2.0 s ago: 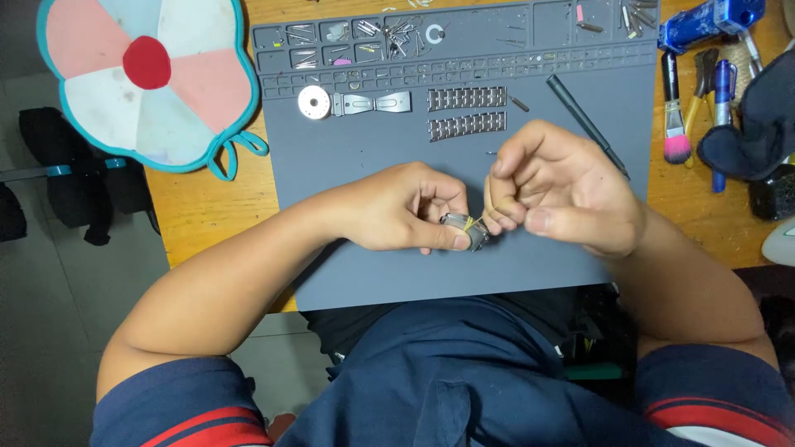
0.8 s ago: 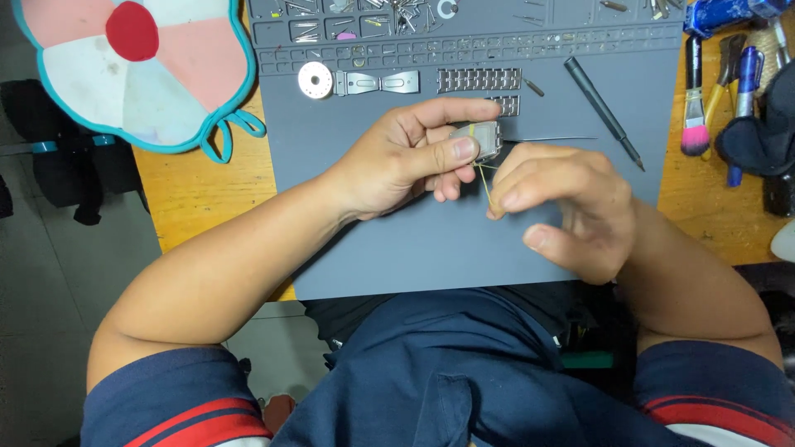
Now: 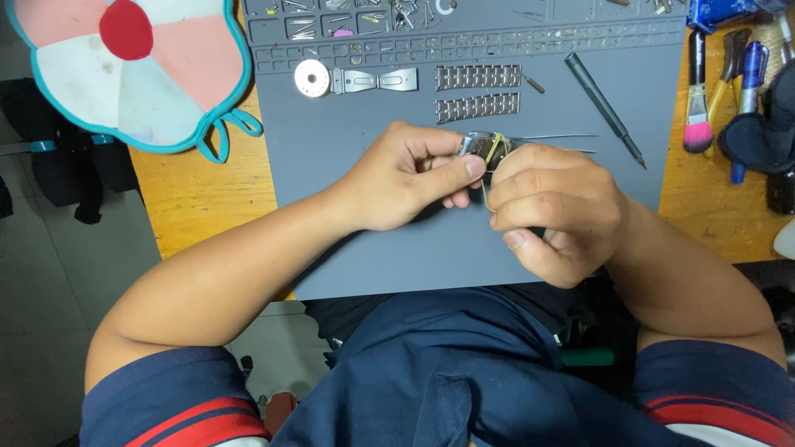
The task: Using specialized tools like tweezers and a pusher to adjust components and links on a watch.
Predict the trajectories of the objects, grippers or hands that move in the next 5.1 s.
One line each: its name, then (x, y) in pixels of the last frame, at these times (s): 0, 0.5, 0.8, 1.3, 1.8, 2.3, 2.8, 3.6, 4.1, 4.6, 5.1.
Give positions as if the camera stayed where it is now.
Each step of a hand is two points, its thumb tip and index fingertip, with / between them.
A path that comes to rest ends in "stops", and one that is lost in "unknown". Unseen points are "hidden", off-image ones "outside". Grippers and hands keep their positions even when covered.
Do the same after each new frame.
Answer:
rectangular steel watch case: (484, 151) (476, 177) (476, 166) (479, 162) (488, 208) (492, 184) (495, 181) (474, 161) (479, 170) (471, 162) (468, 157)
yellow rubber band: (491, 168) (490, 185) (491, 191) (486, 190) (511, 199) (514, 180) (515, 159) (499, 169) (503, 171) (500, 172) (483, 166)
left hand: (480, 167)/(472, 190) (484, 180)/(465, 205) (471, 161)/(464, 189) (469, 160)/(463, 182) (480, 216)/(495, 195) (484, 195)/(500, 160) (491, 212)/(506, 147) (470, 152)/(493, 136) (487, 204)/(499, 162) (476, 162)/(482, 175) (479, 186)/(492, 151)
right hand: (509, 223)/(498, 226) (516, 227)/(509, 226) (521, 229)/(516, 223) (489, 226)/(490, 220) (594, 201)/(574, 208) (609, 195)/(574, 179) (619, 169)/(587, 145) (562, 201)/(538, 167) (578, 196)/(545, 165) (560, 199)/(541, 179) (516, 164)/(512, 155)

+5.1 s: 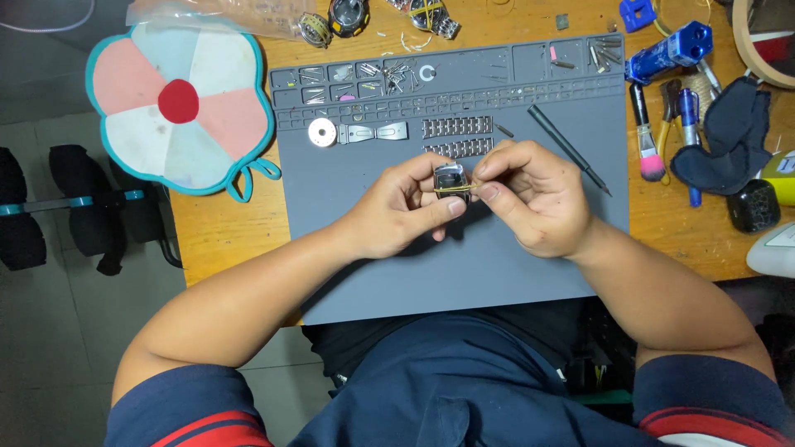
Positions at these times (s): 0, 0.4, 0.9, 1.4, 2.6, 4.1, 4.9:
rectangular steel watch case: (451, 184) (457, 190) (469, 194) (467, 204) (431, 164) (423, 170) (423, 177)
yellow rubber band: (462, 189) (469, 189) (481, 174) (521, 95) hidden hidden hidden
left hand: (462, 207)/(470, 179) (461, 207)/(470, 187) (464, 207)/(468, 189) (464, 215)/(454, 210) (433, 174)/(441, 158) (413, 146)/(429, 200) (415, 141)/(441, 182)
right hand: (487, 185)/(482, 177) (492, 179)/(493, 167) (496, 165)/(500, 155) (524, 104)/(534, 83) (479, 81)/(479, 61) (420, 198)/(432, 164) (443, 183)/(447, 186)

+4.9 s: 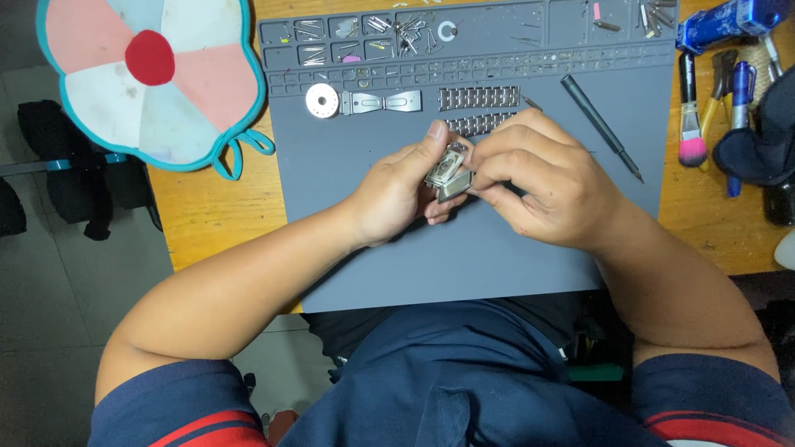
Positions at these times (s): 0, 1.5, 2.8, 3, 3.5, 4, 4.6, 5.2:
rectangular steel watch case: (447, 166) (347, 119) (429, 147) (443, 154) (430, 144) (446, 142) (459, 162) (456, 151)
steel watch case back: (456, 185) (413, 147) (390, 128) stops
gray precision screwdriver: (600, 124) (600, 124) (600, 124) (600, 124) (600, 124) (600, 124) (600, 124) (645, 55)
white movement holder ring: (446, 165) (347, 119) (430, 149) (444, 154) (430, 144) (446, 144) (458, 163) (456, 153)
small screwdriver bit: (641, 179) (641, 179) (641, 179) (641, 179) (641, 179) (641, 179) (641, 179) (595, 104)
left hand: (442, 123)/(467, 173) (306, 90)/(384, 77) (416, 127)/(464, 122) (431, 131)/(478, 133) (415, 118)/(466, 123) (450, 153)/(481, 126) (463, 174)/(494, 151) (464, 159)/(490, 143)
right hand: (471, 175)/(477, 180) (425, 163)/(413, 165) (466, 152)/(470, 120) (475, 155)/(476, 118) (472, 156)/(475, 121) (569, 99)/(561, 94) (615, 86)/(616, 74) (658, 32)/(656, 25)

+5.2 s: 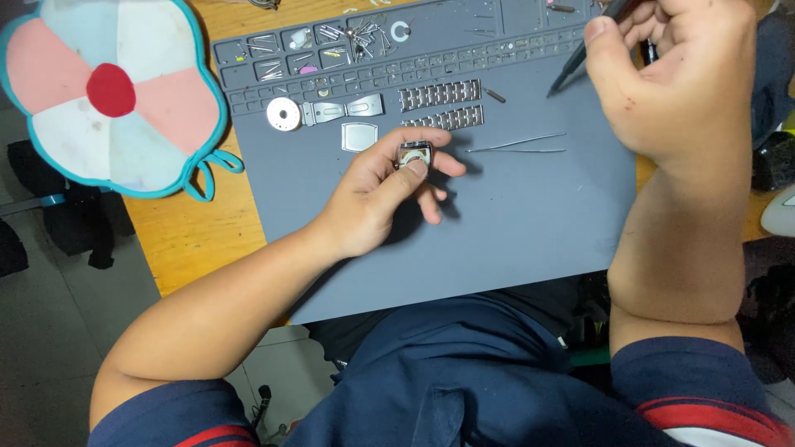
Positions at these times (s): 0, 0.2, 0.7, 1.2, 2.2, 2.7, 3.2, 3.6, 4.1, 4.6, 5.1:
rectangular steel watch case: (414, 156) (412, 157) (404, 152) (393, 173) (412, 191) (408, 194) (395, 178) (379, 163) (369, 155) (356, 146) (354, 149)
gray precision screwdriver: (594, 41) (598, 19) (652, 7) (544, 100) (565, 26) (597, 1) outside (493, 141) (550, 120) (541, 108) (521, 108)
white movement holder ring: (414, 158) (412, 158) (404, 153) (392, 174) (410, 193) (408, 196) (392, 179) (379, 165) (368, 158) (357, 149) (354, 151)
small screwdriver bit: (550, 94) (536, 76) (530, 53) (432, 161) (491, 62) (517, 18) stops
small screwdriver bit: (562, 7) (562, 7) (562, 7) (562, 7) (562, 7) (562, 7) (504, 66) (449, 123) (427, 139) (412, 125) (410, 122)
left hand: (422, 163)/(447, 145) (418, 163)/(442, 146) (410, 160)/(435, 133) (427, 171)/(428, 170) (446, 196)/(446, 199) (439, 196)/(450, 199) (428, 171)/(439, 188) (419, 157)/(422, 144) (411, 146)/(414, 144) (394, 133)/(402, 127) (392, 134)/(400, 127)
right hand: (597, 19)/(594, 12) (584, 25)/(585, 22) outside (515, 103)/(516, 92) (523, 42)/(528, 43) (568, 4)/outside outside (453, 120)/(461, 120) (506, 125)/(485, 123) (559, 97)/(520, 94) (524, 102)/(493, 96)

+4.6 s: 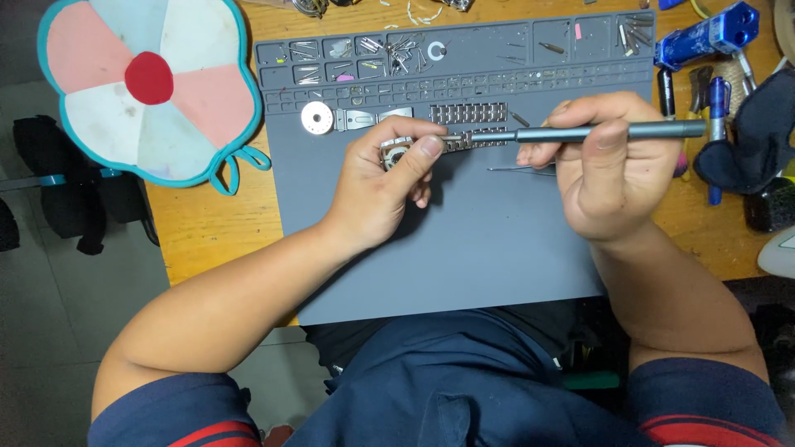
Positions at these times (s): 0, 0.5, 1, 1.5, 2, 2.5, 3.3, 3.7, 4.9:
rectangular steel watch case: (396, 153) (393, 155) (399, 162) (423, 146) (431, 139) (434, 144) (430, 147) (438, 157) (446, 164)
gray precision screwdriver: (584, 133) (563, 131) (561, 132) (585, 147) (586, 159) (594, 165) (572, 183) (576, 178) (586, 154)
white movement holder ring: (396, 155) (393, 158) (399, 164) (423, 146) (431, 139) (434, 145) (430, 147) (438, 158) (446, 171)
small screwdriver bit: (452, 138) (451, 135) (450, 132) (449, 129) (462, 148) (465, 157) (459, 147) (458, 158) (468, 173)
left hand: (434, 144)/(441, 138) (433, 145)/(439, 139) (438, 153)/(445, 144) (425, 164)/(448, 119) (429, 155)/(444, 105) (431, 157)/(451, 111) (433, 157)/(449, 114) (440, 163)/(460, 129) (446, 180)/(470, 139)
right hand: (605, 124)/(561, 118) (569, 126)/(533, 117) (530, 135)/(518, 120) (547, 147)/(538, 129) (524, 158)/(530, 140) (532, 167)/(539, 146) (511, 190)/(513, 152) (513, 186)/(511, 157) (525, 159)/(508, 159)

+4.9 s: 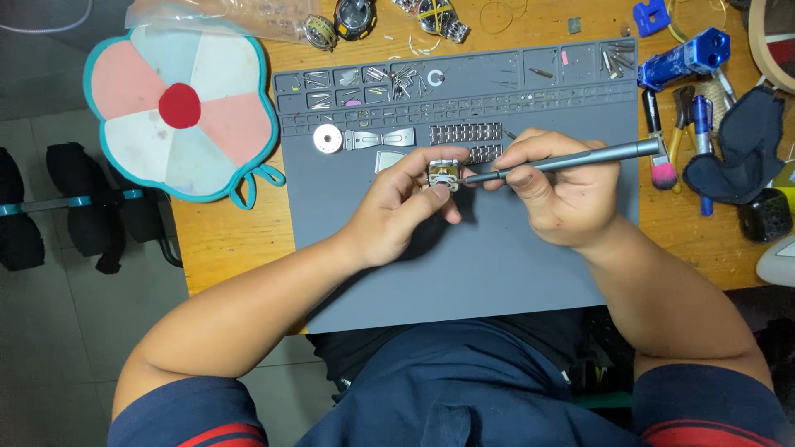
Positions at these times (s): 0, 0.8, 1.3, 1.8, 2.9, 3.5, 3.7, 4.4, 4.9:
rectangular steel watch case: (443, 175) (438, 171) (436, 170) (437, 174) (454, 189) (486, 156) stops
gray precision screwdriver: (565, 161) (569, 157) (548, 169) (551, 168) (500, 152) (529, 127) stops
white movement holder ring: (443, 181) (440, 173) (437, 170) (436, 178) (435, 196) (391, 169) (362, 171) hidden hidden
small screwdriver bit: (462, 181) (464, 175) (450, 169) (452, 167) hidden hidden hidden hidden hidden
left hand: (444, 189)/(465, 153) (435, 162)/(457, 149) (430, 162)/(456, 146) (430, 165)/(458, 147) (440, 199)/(458, 139) (387, 177)/(420, 165) (351, 181)/(358, 157) (371, 182)/(372, 181) (371, 179)/(369, 188)
right hand: (511, 167)/(497, 168) (519, 156)/(506, 160) (494, 167)/(488, 160) (497, 161)/(488, 158) (474, 179)/(474, 162) (496, 149)/(504, 154) (495, 150)/(504, 155) (501, 144)/(510, 146) (498, 144)/(509, 144)

